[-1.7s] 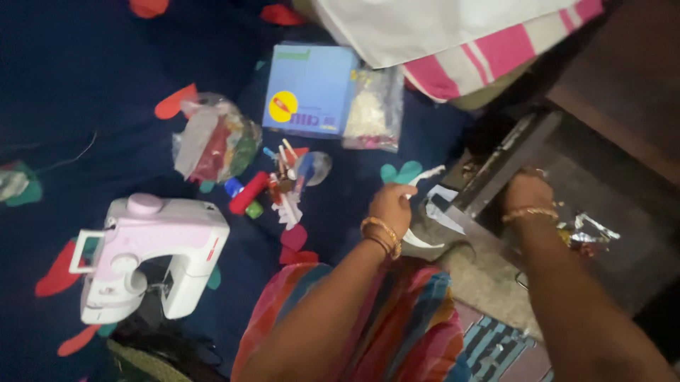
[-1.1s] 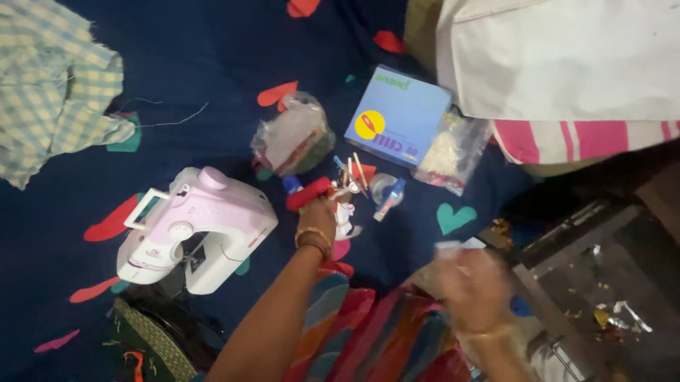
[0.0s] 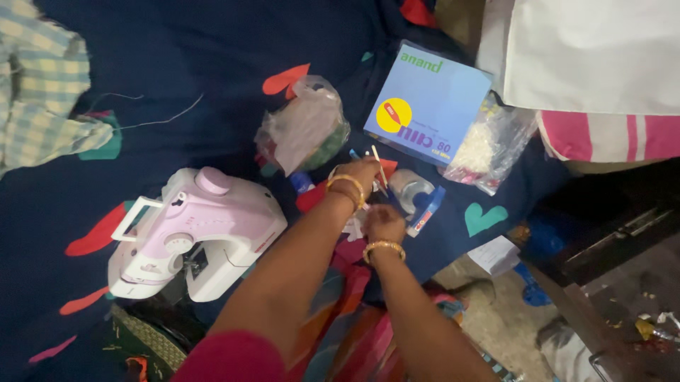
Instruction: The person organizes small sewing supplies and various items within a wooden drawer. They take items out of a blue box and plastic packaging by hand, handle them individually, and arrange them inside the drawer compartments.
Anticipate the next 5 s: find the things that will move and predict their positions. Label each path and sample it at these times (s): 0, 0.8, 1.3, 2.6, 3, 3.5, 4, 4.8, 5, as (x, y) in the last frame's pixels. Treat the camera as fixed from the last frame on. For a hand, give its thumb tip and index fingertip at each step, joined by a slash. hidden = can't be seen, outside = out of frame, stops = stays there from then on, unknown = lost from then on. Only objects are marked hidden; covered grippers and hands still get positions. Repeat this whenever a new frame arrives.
thin cream stick with pink cap: (379, 168) (350, 185) (348, 202) (368, 200) (372, 188) (373, 181) (385, 208) stops
left hand: (370, 177)/(376, 170) (336, 195)/(341, 195) (322, 191)/(331, 193) (351, 201)/(348, 202) (358, 193)/(356, 197) (358, 194)/(362, 186) (354, 227)/(353, 230) (647, 310)/(673, 307) (617, 312)/(637, 310)
right hand: (373, 210)/(370, 211) (376, 211)/(374, 211) (381, 205)/(378, 203) (382, 197)/(383, 192) (367, 189)/(386, 175) (366, 209)/(380, 193) (404, 247)/(401, 245) outside (634, 365)/(638, 352)

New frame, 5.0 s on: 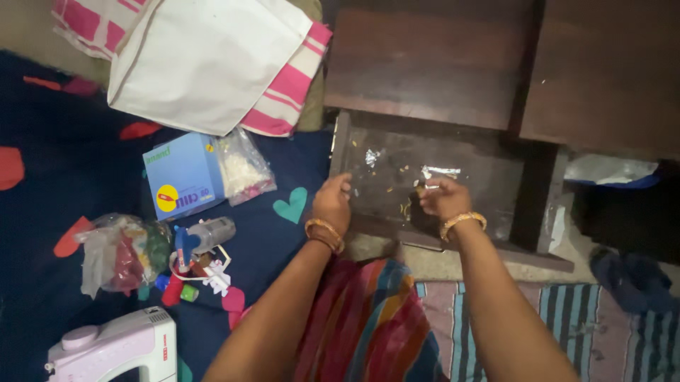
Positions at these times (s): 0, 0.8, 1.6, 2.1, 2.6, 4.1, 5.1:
small reddish packet: hidden (436, 194) (436, 194) (436, 194) (436, 194) (442, 199) (487, 185)
left hand: (338, 190)/(350, 176) (357, 204)/(355, 193) (303, 212)/(305, 200) (254, 260)/(259, 254) (191, 256)/(188, 248) (421, 192)/(422, 192) (409, 191)/(407, 191)
right hand: (431, 194)/(426, 184) (474, 190)/(473, 186) (371, 186)/(367, 185) (259, 261)/(257, 259) (238, 269)/(235, 268) (445, 194)/(451, 198) (481, 194)/(485, 199)

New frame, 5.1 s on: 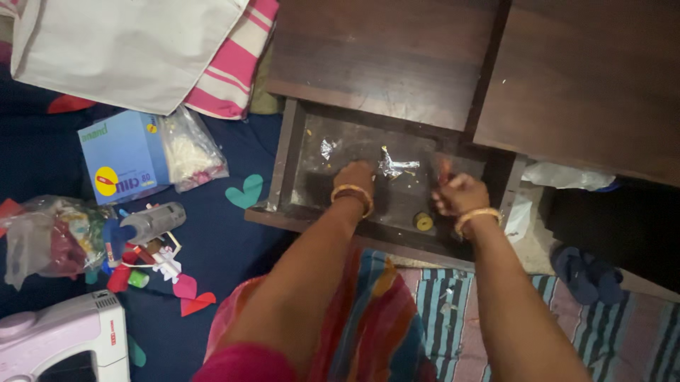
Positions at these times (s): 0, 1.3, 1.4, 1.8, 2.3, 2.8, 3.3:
small yellow roll: (424, 222) (321, 180) (275, 185) (204, 255) hidden hidden hidden
small reddish packet: (444, 172) (333, 173) (280, 173) (190, 215) (109, 253) (118, 234) hidden
left hand: (367, 176)/(365, 176) (305, 180)/(311, 166) (284, 181)/(295, 178) (212, 247)/(225, 247) (147, 252)/(150, 250) (197, 256)/(195, 251) (363, 232)/(374, 210)
right hand: (438, 181)/(443, 186) (323, 188)/(330, 183) (284, 187)/(289, 183) (207, 266)/(212, 250) (143, 294)/(129, 264) (178, 261)/(180, 254) (385, 213)/(388, 203)

